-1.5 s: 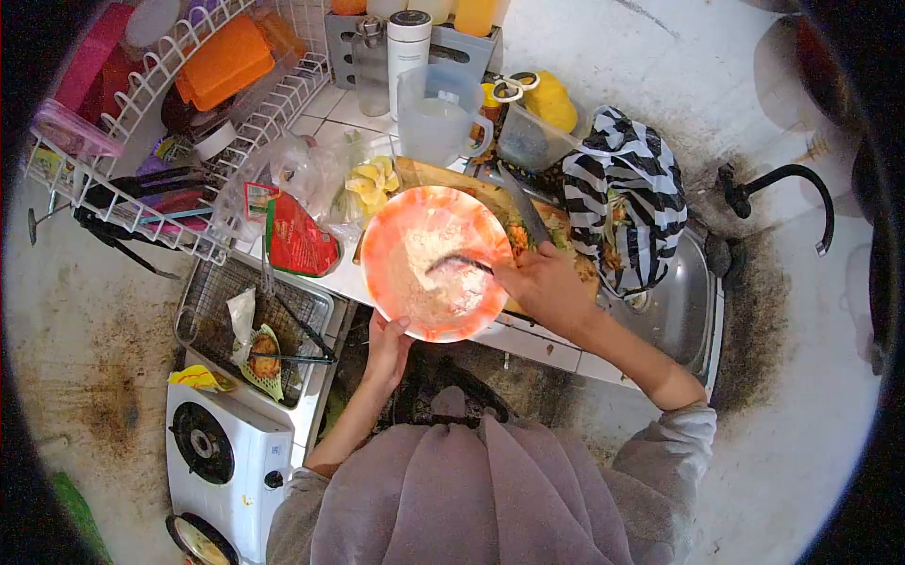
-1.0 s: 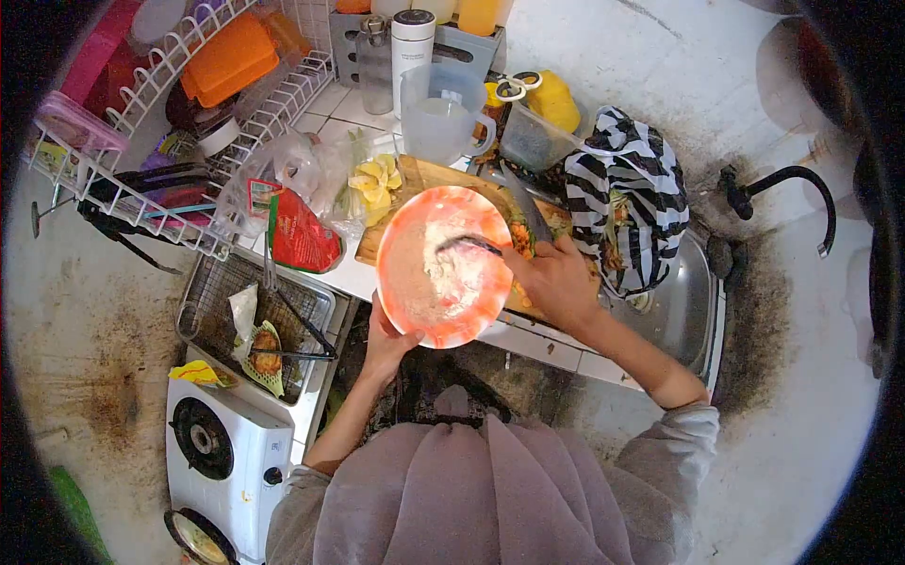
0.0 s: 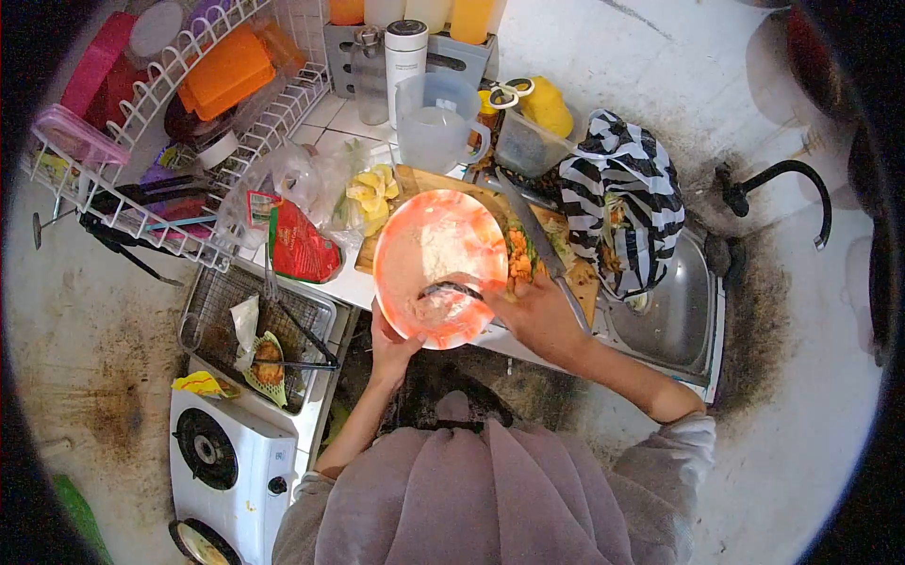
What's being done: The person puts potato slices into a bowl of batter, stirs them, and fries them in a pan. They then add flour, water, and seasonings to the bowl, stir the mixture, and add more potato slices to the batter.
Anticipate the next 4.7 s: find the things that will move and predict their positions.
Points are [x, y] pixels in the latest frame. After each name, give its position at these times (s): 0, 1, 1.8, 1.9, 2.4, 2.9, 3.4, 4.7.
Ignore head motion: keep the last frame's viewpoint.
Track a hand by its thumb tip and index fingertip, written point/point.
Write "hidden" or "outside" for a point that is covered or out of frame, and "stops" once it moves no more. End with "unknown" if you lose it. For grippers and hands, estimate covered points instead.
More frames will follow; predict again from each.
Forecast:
orange and white bowl: [440, 268] [450, 270] [444, 269] [441, 269] [428, 266] [424, 287] [420, 290] [252, 390]
red plastic spoon: [454, 287] [477, 250] [472, 262] [468, 240] [440, 286] [457, 260] [429, 246] [264, 374]
left hand: [426, 332]/[392, 287] [438, 335]/[397, 283] [432, 332]/[393, 285] [432, 334]/[397, 290] [411, 327]/[389, 295] [398, 349]/[384, 309] [397, 354]/[374, 311] [251, 445]/[259, 418]
right hand: [515, 299]/[498, 278] [526, 287]/[513, 264] [522, 291]/[510, 267] [515, 279]/[503, 256] [496, 310]/[473, 286] [507, 290]/[484, 264] [492, 280]/[466, 248] [275, 195]/[282, 189]

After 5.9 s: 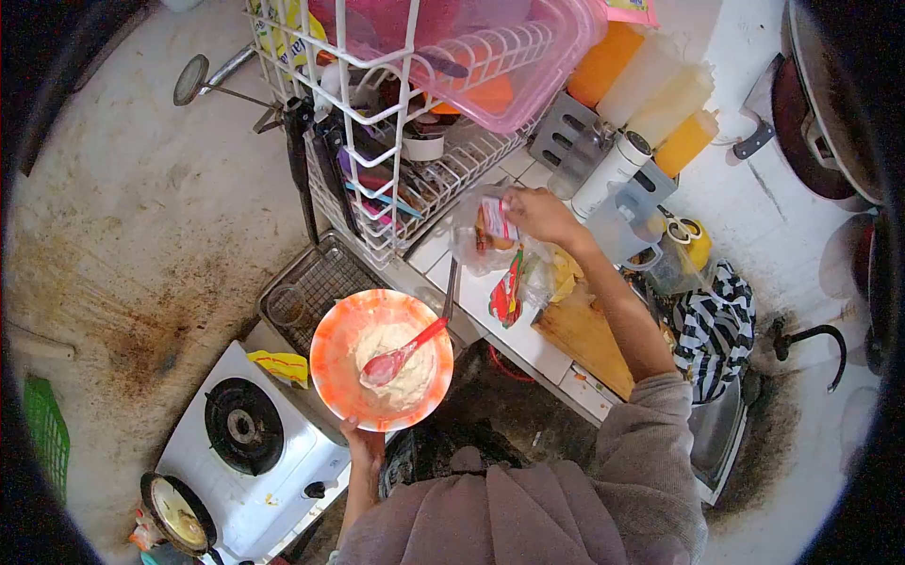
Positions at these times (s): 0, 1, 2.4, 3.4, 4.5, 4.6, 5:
orange and white bowl: [382, 360] [483, 394] [484, 390] [396, 403] [371, 383] [372, 384] [387, 384]
red plastic spoon: [404, 352] [497, 390] [487, 395] [416, 389] [392, 371] [393, 372] [409, 372]
pink and white seasoning sachet: [495, 219] [577, 391] [523, 401] [526, 211] hidden hidden hidden
small red and green seasoning sachet: hidden hidden hidden hidden hidden [496, 236] [524, 202]
left hand: [352, 415]/[358, 386] [478, 472]/[453, 427] [480, 465]/[456, 425] [397, 475]/[382, 434] [365, 452]/[362, 417] [367, 454]/[363, 418] [382, 458]/[373, 418]
right hand: [508, 215]/[509, 200] [579, 386]/[569, 375] [519, 413]/[517, 385] [529, 212]/[525, 191] [506, 232]/[498, 225] [505, 229]/[500, 224] [543, 194]/[533, 179]

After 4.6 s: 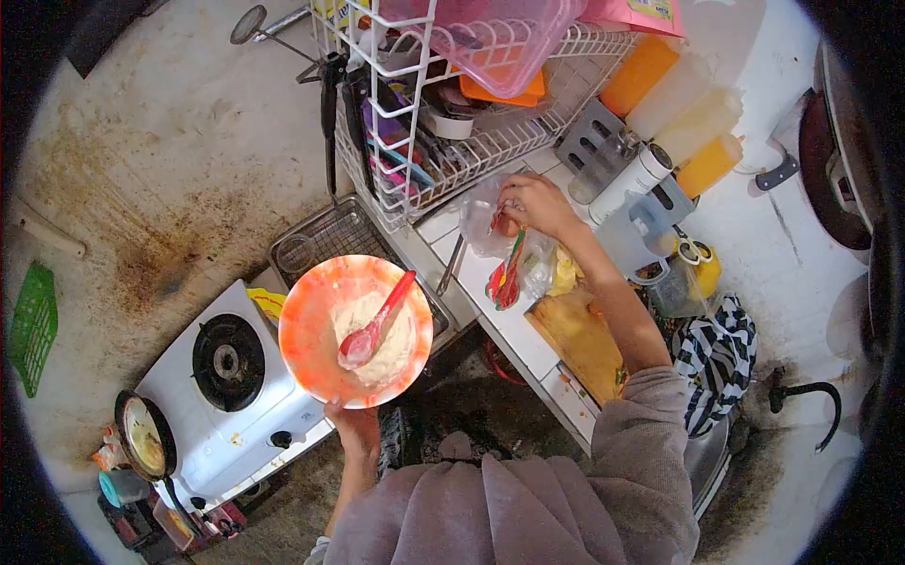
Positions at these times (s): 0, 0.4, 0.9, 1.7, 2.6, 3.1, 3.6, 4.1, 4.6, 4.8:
orange and white bowl: [355, 331] [368, 331] [409, 351] [423, 359] [423, 356] [420, 351] [419, 347] [435, 348] [434, 347] [425, 346]
red plastic spoon: [378, 323] [391, 325] [428, 348] [436, 363] [436, 355] [433, 353] [430, 353] [449, 347] [445, 352] [441, 345]
small red and green seasoning sachet: [503, 216] [527, 176] [505, 315] [467, 368] [417, 333] [410, 325] [451, 368] [482, 364] [467, 352] [499, 298]
left hand: [332, 395]/[340, 364] [345, 400]/[348, 365] [389, 427]/[389, 382] [406, 434]/[398, 391] [405, 429]/[399, 388] [402, 425]/[396, 387] [405, 421]/[397, 381] [421, 424]/[405, 380] [421, 422]/[405, 380] [409, 419]/[399, 379]
right hand: [513, 211]/[510, 206] [548, 174]/[541, 160] [492, 296]/[489, 276] [490, 367]/[469, 351] [438, 321]/[439, 315] [436, 321]/[434, 317] [479, 360]/[460, 352] [516, 350]/[516, 348] [492, 347]/[495, 341] [511, 306]/[511, 292]

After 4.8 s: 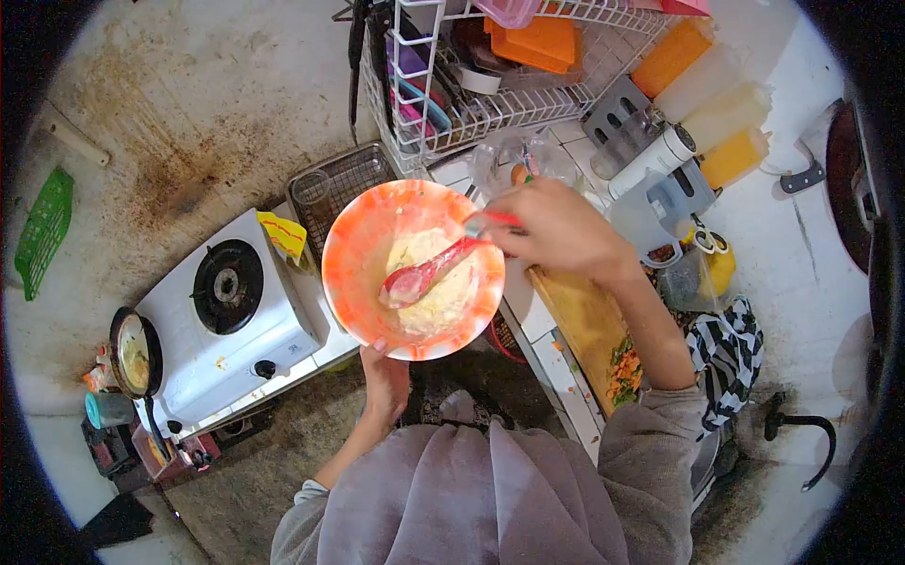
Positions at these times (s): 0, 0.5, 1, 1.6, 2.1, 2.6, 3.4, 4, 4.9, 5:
orange and white bowl: [413, 270] [352, 273] [359, 268] [384, 279] [299, 330] [252, 378] [238, 491] [187, 523] [176, 519] [176, 519]
red plastic spoon: [430, 271] [373, 270] [382, 264] [394, 291] [321, 340] [276, 361] [244, 474] [185, 509] [173, 505] [173, 506]
small red and green seasoning sachet: [493, 225] [559, 145] [513, 161] stops
black and steel tongs: hidden hidden hidden hidden hidden [368, 324] [322, 302] [124, 391] [117, 403] [119, 414]
left hand: [381, 339]/[383, 304] [324, 335]/[331, 308] [326, 330]/[339, 302] [359, 351]/[355, 316] [303, 401]/[295, 364] [262, 443]/[262, 409] [268, 530]/[260, 505] [212, 552]/[206, 535] [196, 545]/[191, 529] [197, 545]/[191, 529]
right hand: [503, 232]/[506, 220] [563, 149]/[565, 133] [515, 145]/[527, 136] [434, 275]/[430, 261] [345, 310]/[341, 301] [304, 223]/[314, 207] [354, 350]/[373, 308] [132, 377]/[143, 360] [131, 392]/[120, 379] [132, 403]/[121, 393]

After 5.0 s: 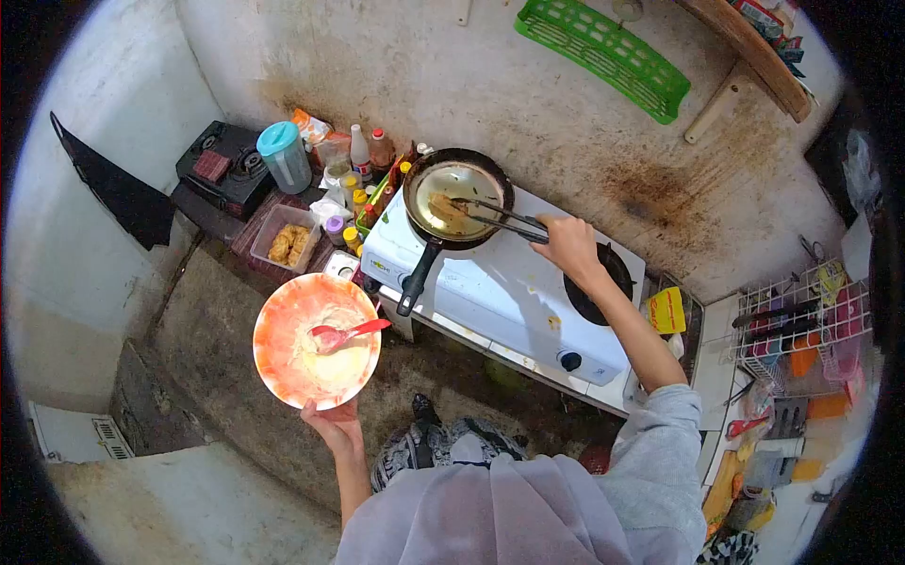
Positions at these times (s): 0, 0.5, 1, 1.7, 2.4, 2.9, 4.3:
orange and white bowl: [317, 342] [311, 349] [378, 335] [675, 375] [691, 371] [673, 359] [747, 434]
red plastic spoon: [349, 333] [340, 340] [412, 333] [683, 387] [697, 385] [680, 371] [748, 449]
black and steel tongs: [505, 219] [497, 230] [602, 249] [701, 394] [695, 395] stops
small plastic bag of white powder: [674, 346] [674, 346] [674, 346] [674, 346] [674, 346] [682, 345] [781, 424]
left hand: [305, 399]/[308, 371] [303, 407]/[306, 379] [360, 399]/[358, 367] [669, 407]/[649, 388] [689, 394]/[670, 377] [678, 383]/[654, 366] [742, 443]/[728, 433]
right hand: [538, 244]/[545, 224] [531, 252]/[537, 228] [620, 300]/[617, 296] [684, 412]/[694, 415] [689, 402]/[700, 395] [693, 353]/[694, 351] [795, 422]/[796, 422]

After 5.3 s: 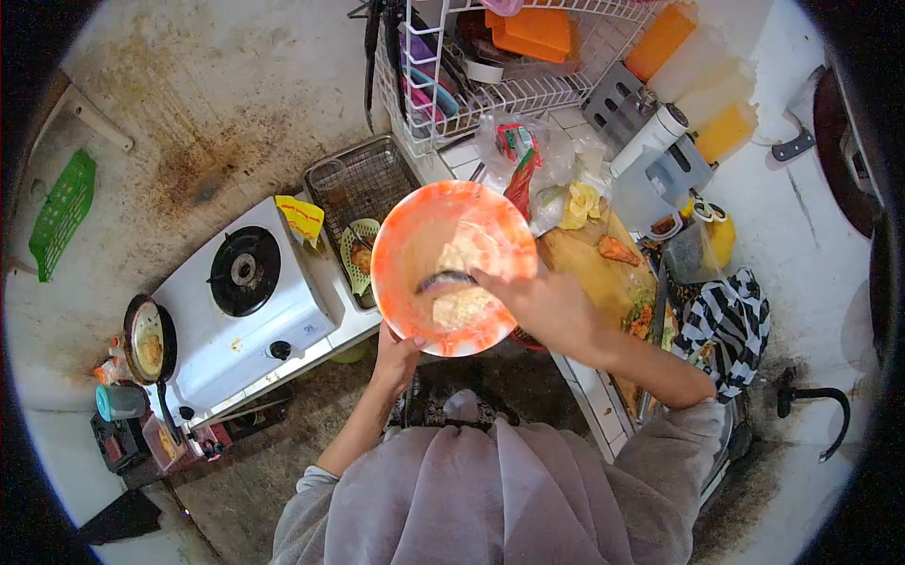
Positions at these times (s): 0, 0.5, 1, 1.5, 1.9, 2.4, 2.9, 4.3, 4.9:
orange and white bowl: [454, 268] [464, 265] [479, 283] [485, 286] [501, 283] [515, 277] [517, 291] [522, 281] [496, 273]
red plastic spoon: [458, 277] [463, 289] [503, 247] [525, 303] [556, 272] [536, 299] [557, 263] [602, 301] [621, 310]
left hand: [424, 338]/[408, 298] [448, 332]/[423, 292] [445, 348]/[430, 305] [454, 341]/[437, 303] [469, 344]/[451, 301] [492, 346]/[465, 295] [480, 358]/[463, 309] [480, 325]/[477, 301] [454, 320]/[457, 298]
right hand: [529, 283]/[489, 249] [527, 324]/[505, 288] [553, 290]/[534, 250] [567, 334]/[541, 297] [585, 320]/[574, 279] [571, 340]/[564, 304] [586, 323]/[582, 276] [624, 354]/[627, 334] [632, 358]/[637, 344]

